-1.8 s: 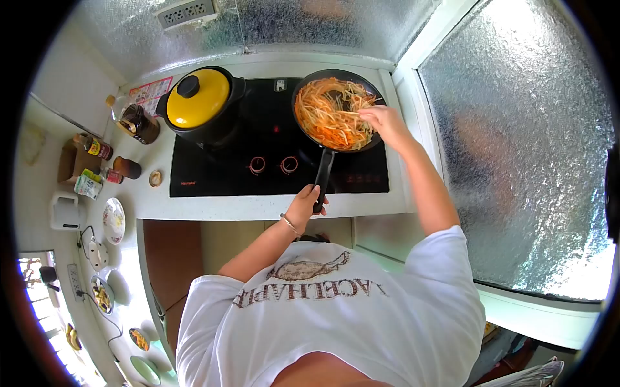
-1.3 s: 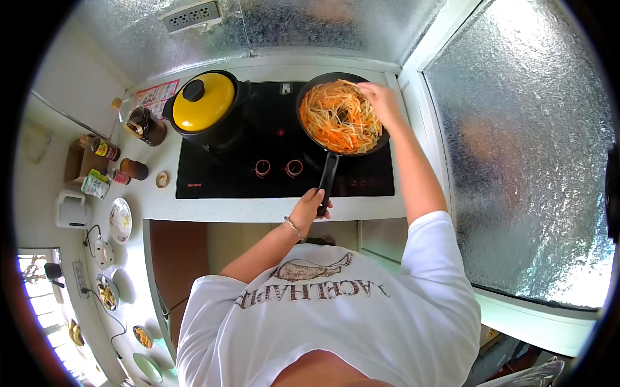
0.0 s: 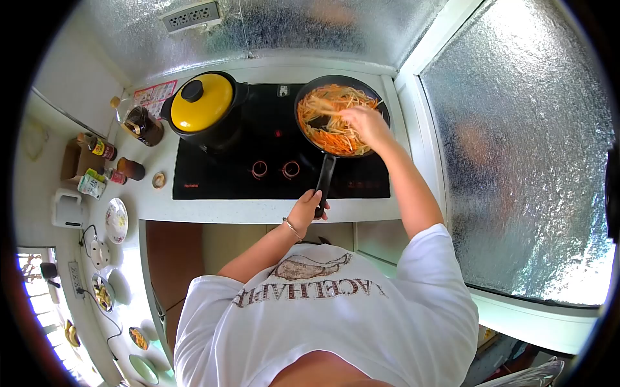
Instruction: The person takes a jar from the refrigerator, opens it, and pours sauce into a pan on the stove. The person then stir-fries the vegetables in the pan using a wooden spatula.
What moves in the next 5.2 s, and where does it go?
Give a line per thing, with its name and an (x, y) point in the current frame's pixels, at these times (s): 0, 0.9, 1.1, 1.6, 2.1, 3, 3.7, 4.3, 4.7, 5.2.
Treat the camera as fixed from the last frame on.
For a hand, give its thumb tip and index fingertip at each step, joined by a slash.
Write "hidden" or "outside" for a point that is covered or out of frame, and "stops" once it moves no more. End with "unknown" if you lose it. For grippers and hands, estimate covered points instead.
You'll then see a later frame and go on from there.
wooden spatula: (329, 109) (347, 112) (364, 105) (362, 125) (369, 106) (369, 114) (354, 133) (354, 132) (379, 111) (366, 126)
right hand: (346, 122)/(344, 117) (363, 118)/(361, 113) (376, 114)/(376, 108) (382, 129)/(378, 124) (386, 100)/(386, 100) (397, 106)/(392, 108) (372, 128)/(369, 125) (365, 139)/(365, 133) (384, 122)/(384, 117) (377, 138)/(376, 134)

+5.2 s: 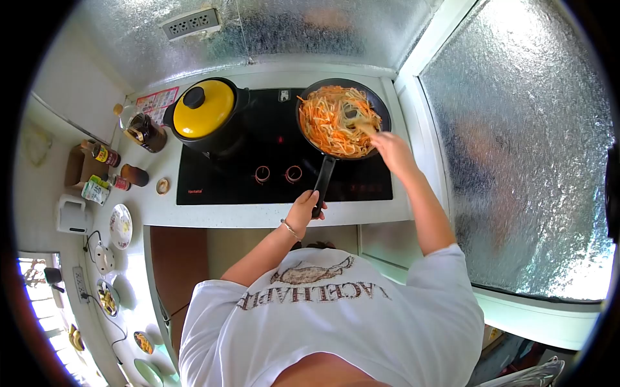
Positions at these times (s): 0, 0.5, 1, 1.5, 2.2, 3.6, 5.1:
wooden spatula: (366, 129) (344, 122) (366, 121) (344, 103) (350, 120) (347, 127) (366, 125)
right hand: (377, 141)/(376, 136) (361, 136)/(357, 128) (382, 131)/(379, 126) (356, 111)/(353, 105) (369, 127)/(366, 122) (361, 133)/(359, 127) (380, 126)/(379, 123)

